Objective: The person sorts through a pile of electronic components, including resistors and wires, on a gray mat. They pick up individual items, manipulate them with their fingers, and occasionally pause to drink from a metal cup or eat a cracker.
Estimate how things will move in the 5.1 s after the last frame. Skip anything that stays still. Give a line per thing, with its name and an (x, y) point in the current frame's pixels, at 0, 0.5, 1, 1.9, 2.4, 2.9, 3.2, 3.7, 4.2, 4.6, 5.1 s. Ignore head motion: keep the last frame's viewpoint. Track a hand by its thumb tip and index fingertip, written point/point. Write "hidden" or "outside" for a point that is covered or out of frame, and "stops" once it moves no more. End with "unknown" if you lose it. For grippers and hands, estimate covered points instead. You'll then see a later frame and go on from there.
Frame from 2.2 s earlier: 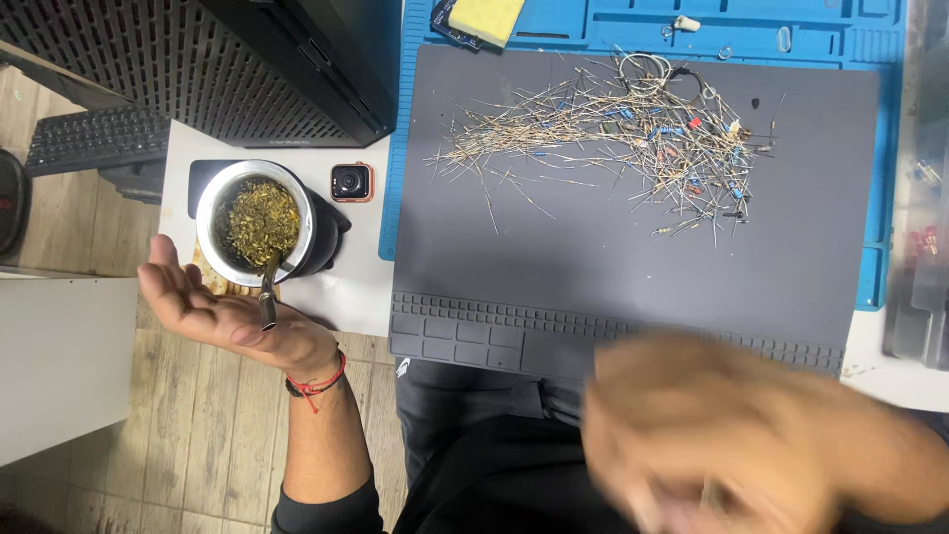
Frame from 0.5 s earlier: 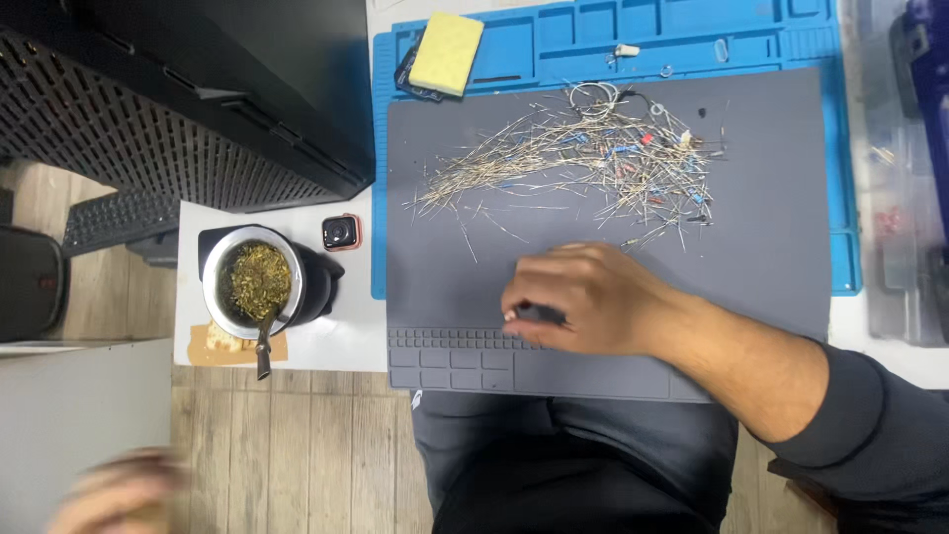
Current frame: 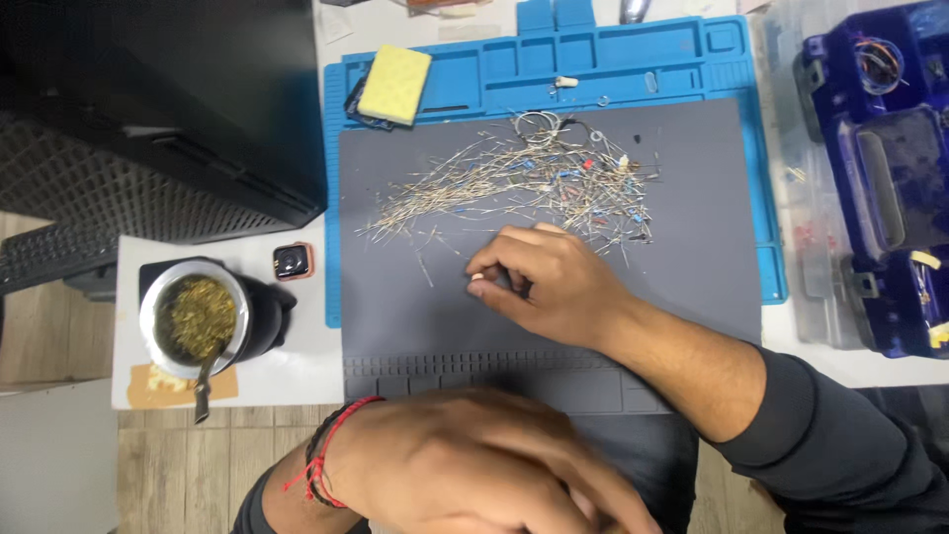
left hand: outside (540, 522)/(626, 518) (545, 494)/(589, 491) (468, 255)/(452, 246) (462, 240)/(444, 235) stops
right hand: (474, 284)/(476, 278) (477, 279)/(481, 277) (479, 281)/(484, 279) (481, 277)/(488, 274) (470, 308)/(472, 302) (466, 331)/(478, 323) stops

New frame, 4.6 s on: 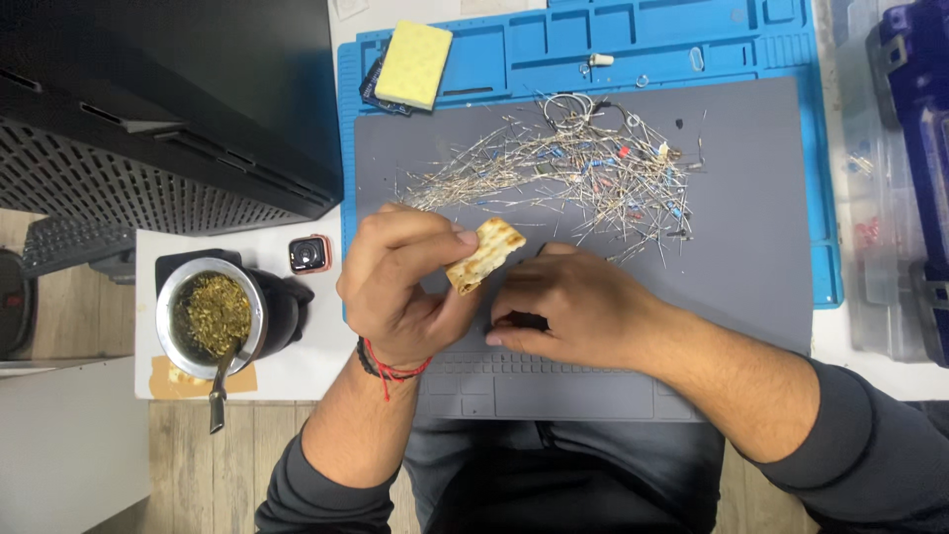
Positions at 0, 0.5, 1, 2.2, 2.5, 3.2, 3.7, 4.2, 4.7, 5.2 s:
left hand: (486, 251)/(473, 244) (488, 249)/(476, 244) (487, 252)/(476, 249) outside outside (544, 466)/(540, 433) (460, 389)/(467, 337) (382, 363)/(443, 310) (388, 364)/(446, 317) (393, 367)/(449, 323)
right hand: (487, 332)/(499, 328) (486, 328)/(499, 325) (486, 327)/(500, 323) (490, 335)/(503, 326) (489, 335)/(504, 330) (494, 331)/(504, 324) (492, 328)/(497, 318) (486, 354)/(492, 347) (489, 342)/(490, 340) (491, 345)/(496, 341)

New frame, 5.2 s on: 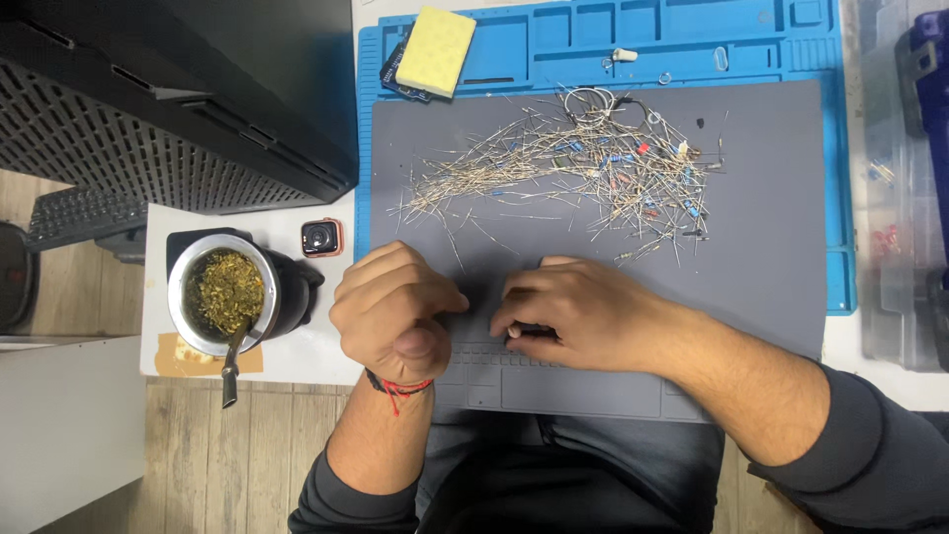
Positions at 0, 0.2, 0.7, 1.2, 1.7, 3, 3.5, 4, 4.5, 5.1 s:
left hand: (411, 352)/(463, 313) (415, 350)/(463, 313) (416, 346)/(462, 315) (416, 347)/(462, 314) (415, 349)/(461, 316) (424, 358)/(470, 276) (430, 280)/(464, 255) (436, 281)/(468, 264) (382, 293)/(444, 274) (404, 268)/(445, 266)
right hand: (502, 338)/(507, 335) (503, 340)/(509, 333) (492, 356)/(505, 341) (492, 357)/(512, 343) (488, 349)/(505, 342) (492, 354)/(503, 341) (503, 314)/(502, 323) (547, 326)/(550, 346) (498, 373)/(529, 364) (502, 252)/(509, 245)

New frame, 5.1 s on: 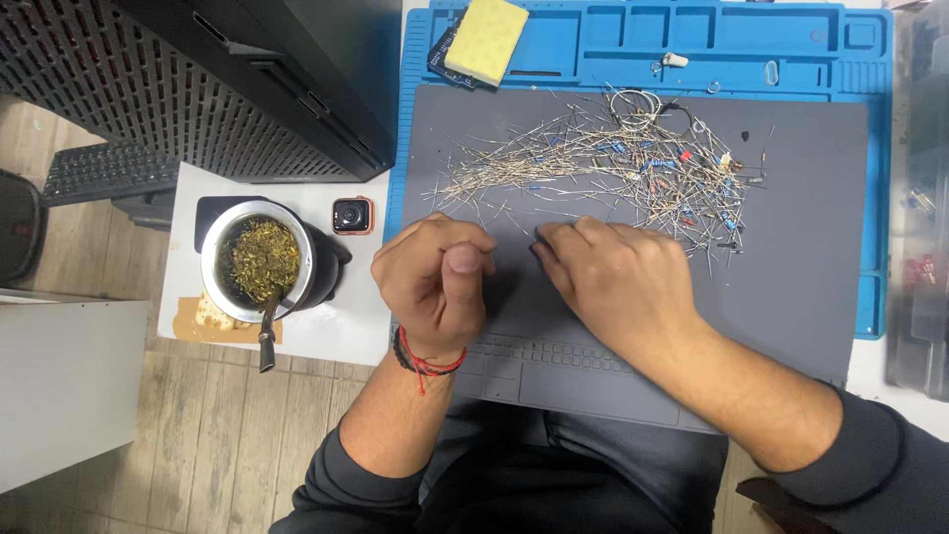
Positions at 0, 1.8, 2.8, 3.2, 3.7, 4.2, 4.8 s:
small resistor with thin wire leads: (556, 214) (556, 214) (556, 214) (556, 214) (598, 226) (645, 241) (647, 236)
left hand: (461, 247)/(494, 251) (494, 293)/(519, 273) (568, 231)/(566, 221) (562, 216)/(549, 241) (576, 201)/(563, 224) (638, 241)/(633, 235) (633, 232)/(630, 230)

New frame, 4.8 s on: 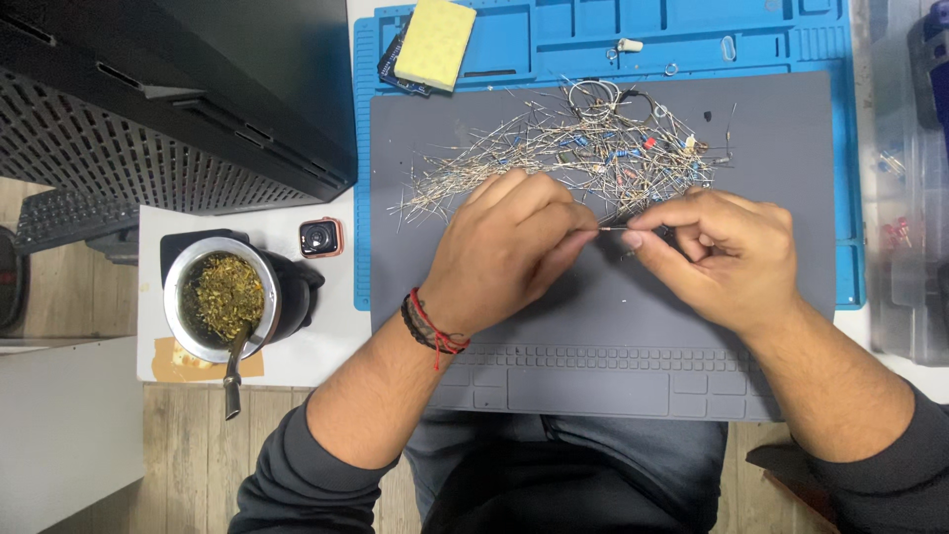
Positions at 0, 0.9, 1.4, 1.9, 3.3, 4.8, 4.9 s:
left hand: (590, 231)/(588, 228) (587, 228)/(582, 227) (591, 229)/(586, 227) (575, 213)/(566, 216) (476, 206)/(467, 221) (549, 217)/(571, 229) (545, 216)/(572, 229)

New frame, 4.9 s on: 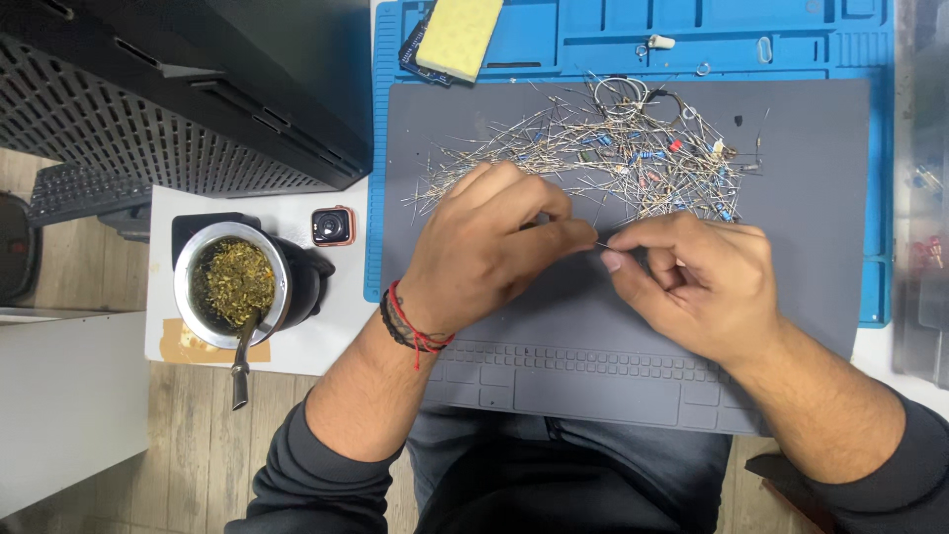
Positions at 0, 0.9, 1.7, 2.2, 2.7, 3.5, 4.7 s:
left hand: (567, 218)/(594, 233) (586, 235)/(584, 230) (583, 243)/(596, 246) (594, 247)/(592, 239) (597, 249)/(574, 252) (595, 247)/(570, 256) (597, 248)/(556, 266)
right hand: (610, 253)/(621, 244) (615, 252)/(630, 226) (618, 251)/(620, 245) (620, 244)/(624, 243) (619, 253)/(626, 246) (617, 251)/(625, 245) (632, 247)/(642, 243)

